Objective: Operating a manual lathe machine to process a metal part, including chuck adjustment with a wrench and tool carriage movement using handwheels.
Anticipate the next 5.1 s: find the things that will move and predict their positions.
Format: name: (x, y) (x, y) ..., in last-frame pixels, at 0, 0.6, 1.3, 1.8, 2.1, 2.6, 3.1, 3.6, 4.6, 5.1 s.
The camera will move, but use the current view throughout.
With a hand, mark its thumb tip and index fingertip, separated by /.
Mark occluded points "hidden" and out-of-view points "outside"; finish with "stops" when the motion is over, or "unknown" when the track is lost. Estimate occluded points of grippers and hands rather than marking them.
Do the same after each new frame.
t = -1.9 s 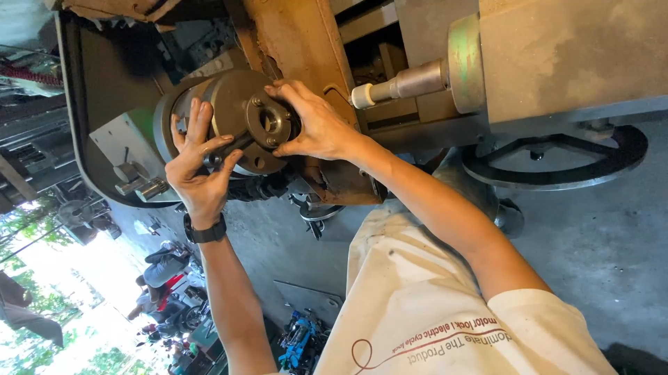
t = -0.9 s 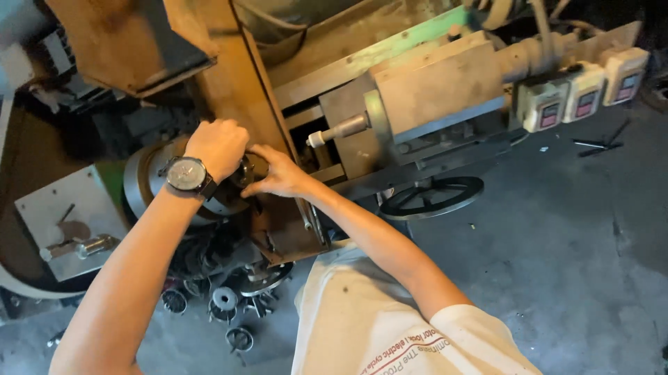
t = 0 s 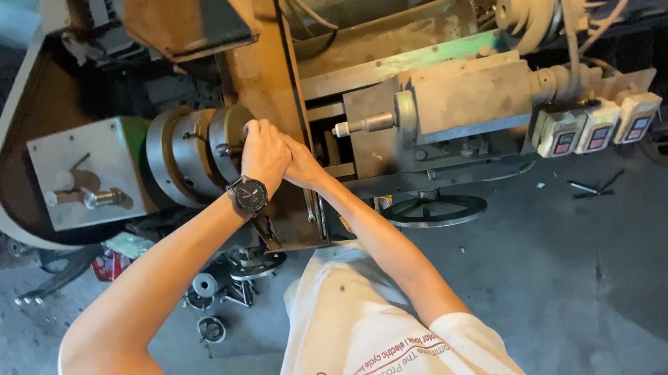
round steel lathe chuck: (198, 154) (198, 155) (197, 155) (194, 157) (190, 156) (176, 173) (201, 157) (212, 151) (196, 160) (205, 157)
small silver wrench: (310, 206) (310, 206) (310, 206) (310, 206) (310, 206) (310, 206) (300, 210) (281, 166) (293, 156) (275, 158)
left hand: (278, 150)/(270, 145) (273, 147)/(268, 141) (274, 150)/(269, 133) (277, 149)/(270, 134) (275, 149)/(270, 133) (276, 157)/(256, 122) (160, 122)/(138, 112) (166, 123)/(151, 122) (160, 176)/(128, 165) (160, 141)/(137, 131)
right hand: (267, 169)/(267, 135) (262, 168)/(265, 130) (275, 153)/(268, 134) (275, 145)/(280, 154) (270, 153)/(274, 158) (296, 177)/(295, 169) (292, 216)/(290, 212) (276, 183)/(268, 157) (287, 172)/(279, 147) (267, 172)/(264, 163)

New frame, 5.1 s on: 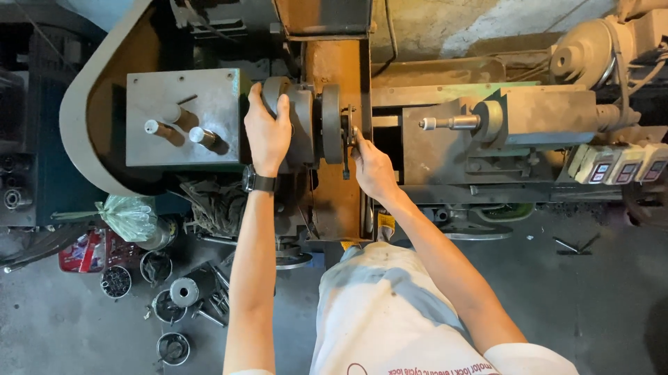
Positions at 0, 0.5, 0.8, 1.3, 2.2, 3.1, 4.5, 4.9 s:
small silver wrench: (356, 144) (356, 144) (376, 143) (356, 142) (352, 209) stops
dark metal rod: hidden hidden hidden hidden (369, 216) (364, 219) (406, 213) (401, 219)
left hand: (280, 96)/(258, 84) (279, 121)/(256, 104) (284, 146)/(257, 132) (283, 105)/(263, 92) (282, 112)/(259, 97) (288, 90)/(273, 84) (298, 193)/(287, 183) (293, 79)/(269, 79)
right hand: (354, 151)/(351, 144) (355, 150)/(354, 130) (374, 150)/(375, 128) (358, 154)/(353, 130) (358, 185)/(360, 182) (373, 228)/(373, 230) (415, 215)/(422, 219) (414, 217)/(407, 214)

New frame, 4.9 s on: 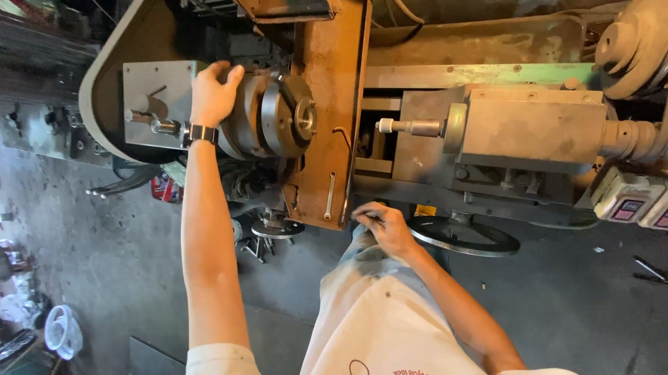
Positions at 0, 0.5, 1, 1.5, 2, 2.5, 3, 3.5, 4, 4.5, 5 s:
dark metal rod: (365, 214) (346, 168) (345, 183) stops
large spoked handwheel: (462, 235) (462, 235) (472, 242) (474, 244) (471, 245) (468, 248) (464, 243) (461, 235) (466, 233) (450, 234) (435, 237)
tool carriage with grinding spindle and motor: (532, 130) (532, 130) (609, 149) (591, 154) (544, 167) (466, 170) (441, 165) (431, 137) (447, 110) (437, 113) (396, 120)
left hand: (240, 67)/(228, 64) (220, 190)/(201, 185) (255, 235)/(274, 248) (274, 261)/(276, 258) (297, 251)/(299, 249) (300, 246)/(305, 248) (299, 246)/(302, 248) (235, 136)/(223, 118) (228, 67)/(221, 62) (255, 215)/(239, 215) (224, 216)/(217, 216)
right hand: (359, 218)/(354, 214) (339, 195)/(320, 192) (474, 280)/(504, 277) (497, 283)/(509, 284) (508, 273)/(515, 273) (460, 238)/(463, 243) (473, 281)/(483, 280) (452, 281)/(471, 267) (509, 240)/(505, 240) (490, 247)/(512, 246) (332, 197)/(333, 195)

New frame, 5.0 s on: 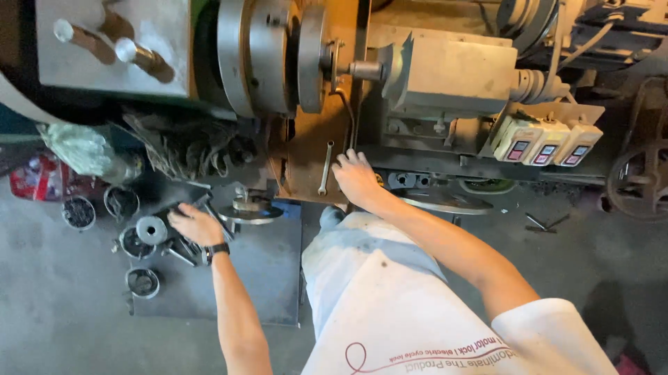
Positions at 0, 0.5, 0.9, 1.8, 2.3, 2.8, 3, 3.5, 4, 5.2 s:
dark metal rod: (347, 149) (343, 154) (340, 158) (388, 130) outside outside (493, 2) (486, 4) outside outside
left hand: (183, 208)/(170, 209) outside (238, 64)/(208, 41) outside outside/(225, 3) (236, 22)/(213, 9) (247, 129)/(227, 110) (212, 206)/(198, 205) outside outside
right hand: (337, 172)/(337, 170) (335, 149)/(335, 146) (326, 158)/(333, 157) (381, 139)/(372, 135) outside outside (473, 0)/(476, 1) (472, 5)/(475, 5) (477, 0)/(476, 3) outside

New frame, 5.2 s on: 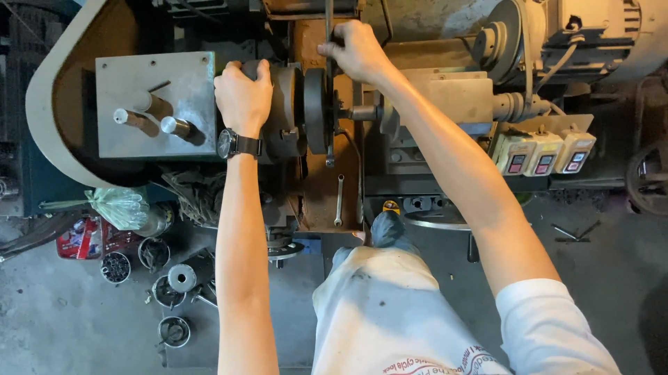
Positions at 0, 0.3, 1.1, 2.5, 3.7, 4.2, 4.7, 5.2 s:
dark metal rod: (329, 36) (365, 37) (456, 38) hidden (484, 34) (487, 26) (490, 32) (359, 200)
left hand: (264, 63)/(241, 66) (261, 93)/(240, 85) (264, 120)/(239, 105) (262, 87)/(242, 81) (284, 180)/(264, 172) (266, 68)/(248, 70) (275, 177)/(257, 169) (270, 62)/(256, 54)

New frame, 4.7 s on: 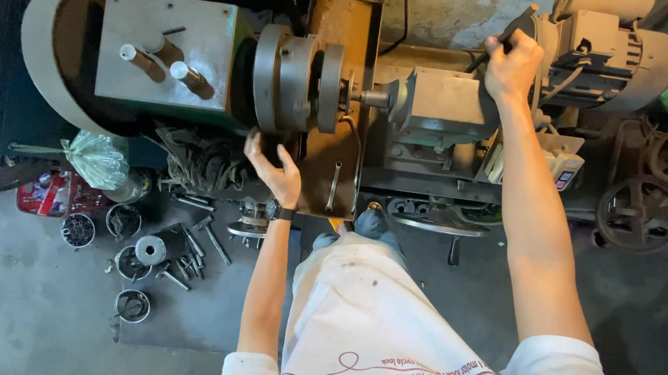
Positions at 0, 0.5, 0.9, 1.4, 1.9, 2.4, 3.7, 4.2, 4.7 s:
small silver wrench: (334, 185) (334, 185) (334, 185) (334, 189) (333, 182) (358, 133) (353, 137) (356, 135) (349, 135)
dark metal rod: (503, 37) (356, 180) hidden hidden hidden hidden hidden hidden hidden
left hand: (275, 144)/(258, 132) (287, 27)/(274, 16) (278, 35)/(263, 39) (278, 39)/(270, 50) (280, 39)/(268, 45) (274, 44)/(257, 33) (271, 57)/(253, 43) (267, 114)/(240, 95) (273, 47)/(255, 35)
right hand: (492, 36)/(491, 42) (363, 178)/(357, 175) (342, 191)/(334, 189) (331, 165)/(346, 157) (337, 169)/(341, 162) (361, 121)/(364, 115) (354, 120)/(356, 120) (356, 117)/(357, 114) (348, 116)/(347, 116)

